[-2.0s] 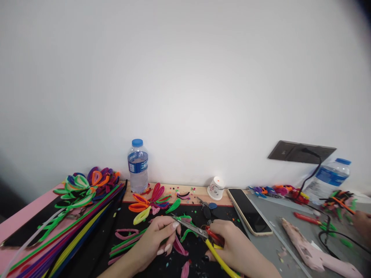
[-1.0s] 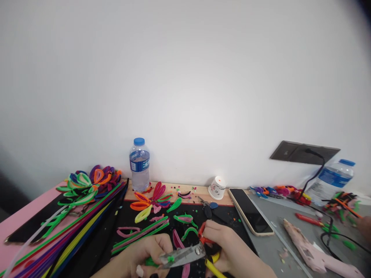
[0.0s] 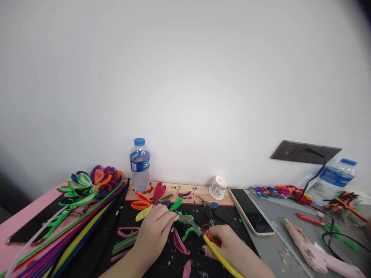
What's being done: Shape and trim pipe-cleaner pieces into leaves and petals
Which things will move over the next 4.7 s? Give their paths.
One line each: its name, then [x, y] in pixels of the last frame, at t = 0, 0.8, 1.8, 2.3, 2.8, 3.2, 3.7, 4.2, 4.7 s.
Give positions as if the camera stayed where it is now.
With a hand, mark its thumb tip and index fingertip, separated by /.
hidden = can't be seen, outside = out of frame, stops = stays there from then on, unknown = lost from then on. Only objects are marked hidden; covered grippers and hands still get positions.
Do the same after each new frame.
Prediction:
red and yellow scissors: [206, 237] [211, 238] [210, 228] [208, 230] [202, 238] [198, 238] [197, 238] [199, 237] [201, 239]
green pipe-cleaner leaf: [176, 215] [182, 237] [176, 230] [165, 219] [168, 221] [167, 223] [168, 222] [172, 217] [167, 233]
left hand: [173, 217]/[177, 221] [183, 238]/[175, 248] [178, 227]/[179, 227] [174, 212]/[175, 218] [174, 219]/[176, 225] [172, 218]/[173, 226] [171, 218]/[172, 228] [177, 215]/[172, 225] [176, 223]/[175, 220]
right hand: [207, 251]/[217, 251] [206, 252]/[214, 242] [212, 246]/[210, 221] [210, 244]/[214, 237] [203, 253]/[208, 247] [198, 253]/[203, 248] [196, 252]/[202, 250] [199, 250]/[204, 249] [199, 255]/[207, 250]

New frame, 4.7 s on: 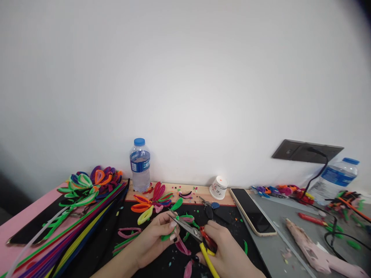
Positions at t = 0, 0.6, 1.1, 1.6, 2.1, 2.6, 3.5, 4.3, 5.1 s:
red and yellow scissors: [202, 239] [203, 243] [202, 239] [202, 238] [209, 218] [212, 217] stops
green pipe-cleaner leaf: [168, 234] [167, 241] [169, 237] [171, 233] [180, 228] [189, 246] stops
left hand: [176, 223]/[176, 220] [173, 232]/[178, 227] [175, 226]/[176, 224] [177, 224]/[174, 227] [188, 231]/[194, 223] [186, 243]/[190, 249] [185, 237]/[174, 251] [184, 233]/[177, 246] [184, 236]/[174, 250]
right hand: [200, 255]/[208, 250] [198, 260]/[209, 251] [201, 257]/[208, 245] [205, 243]/[212, 251] [214, 226]/[213, 221] [199, 234]/[206, 249] [197, 243]/[199, 254] [194, 245]/[196, 257] [195, 242]/[199, 254]

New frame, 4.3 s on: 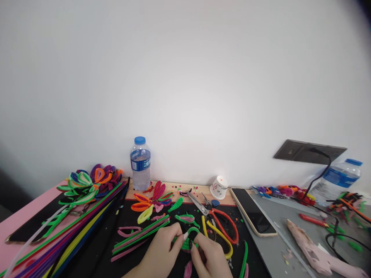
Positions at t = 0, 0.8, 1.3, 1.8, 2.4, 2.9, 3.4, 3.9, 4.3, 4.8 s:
green pipe-cleaner leaf: [185, 243] [188, 243] [186, 238] [189, 221] stops
green pipe-cleaner length: hidden hidden hidden hidden hidden hidden hidden [167, 230] [171, 227] [183, 231]
left hand: [184, 233]/[177, 246] [184, 236]/[174, 249] [183, 227]/[171, 242] [167, 218]/[163, 229] [164, 228]/[165, 228] [163, 229]/[164, 233] [165, 228]/[168, 228] [165, 234]/[170, 231] [165, 228]/[169, 234] [178, 234]/[177, 242]
right hand: [194, 245]/[196, 257] [195, 242]/[199, 254] [197, 240]/[200, 246] [202, 229]/[206, 241] [206, 227]/[200, 231] [205, 228]/[200, 236] [204, 229]/[200, 238] [204, 229]/[200, 238] [204, 228]/[201, 239] [198, 243]/[194, 245]

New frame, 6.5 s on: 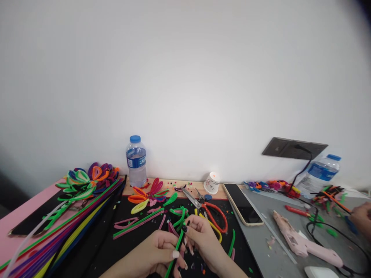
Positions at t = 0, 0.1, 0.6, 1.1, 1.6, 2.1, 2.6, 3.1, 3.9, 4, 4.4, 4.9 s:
green pipe-cleaner length: [176, 252] [175, 251] [177, 249] [160, 224] [164, 219] [172, 231] [174, 237] [176, 245] [178, 241] stops
black pipe cleaner: [181, 244] [180, 244] [181, 242] [180, 213] [183, 210] [178, 238] hidden hidden hidden hidden hidden hidden
left hand: [182, 252]/[184, 255] [184, 250]/[184, 254] [184, 249]/[182, 257] [163, 214]/[163, 213] [163, 212]/[158, 214] [173, 223]/[169, 230] [175, 236]/[174, 255] [174, 247]/[173, 273] [178, 250]/[180, 254] [178, 248]/[180, 254] [173, 238]/[173, 249] [173, 240]/[176, 240]
right hand: [183, 227]/[184, 228] [183, 226]/[184, 232] [181, 230]/[186, 242] [199, 210]/[193, 210] [196, 210]/[194, 204] [179, 237]/[180, 235] [176, 237]/[178, 244] [176, 235]/[182, 239] [183, 224]/[184, 231] [183, 225]/[184, 230] [182, 228]/[184, 230] [182, 235]/[185, 235]

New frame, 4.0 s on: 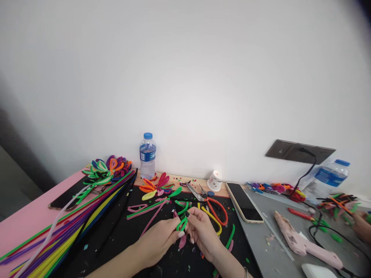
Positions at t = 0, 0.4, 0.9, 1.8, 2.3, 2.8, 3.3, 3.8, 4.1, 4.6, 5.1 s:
green pipe-cleaner length: [183, 225] [181, 222] [181, 223] [180, 227] [177, 227] [179, 224] [170, 218] [170, 229] [170, 255] [172, 244] [164, 208]
black pipe cleaner: hidden hidden hidden hidden hidden hidden [156, 260] [156, 262] [155, 266] [155, 273] [170, 208]
left hand: [182, 230]/[183, 236] [178, 221]/[177, 231] [177, 224]/[181, 225] [176, 221]/[173, 233] unknown
right hand: [187, 212]/[188, 217] [186, 215]/[188, 217] [186, 220]/[189, 222] [187, 222]/[188, 226] [187, 222]/[186, 225] [187, 218]/[186, 223] [176, 225]/[178, 232] [176, 226]/[177, 236] [180, 227]/[180, 232] [179, 226]/[182, 232] [195, 212]/[194, 215]

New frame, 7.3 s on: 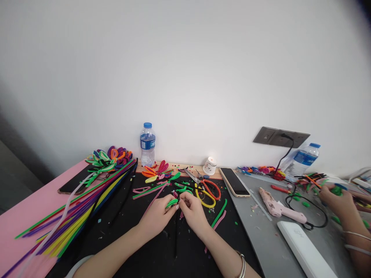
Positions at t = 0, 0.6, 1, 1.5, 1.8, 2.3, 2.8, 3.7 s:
green pipe-cleaner length: [172, 203] [172, 194] [172, 197] hidden hidden hidden hidden hidden
black pipe cleaner: [176, 227] hidden hidden hidden [169, 187] [166, 186] [167, 188] [177, 203]
left hand: [178, 204]/[174, 209] [173, 197]/[178, 199] [175, 199]/[180, 197] [171, 192]/[169, 205] [170, 190]/[168, 202] [170, 191]/[170, 202] [172, 193]/[170, 206] [174, 207]/[167, 218]

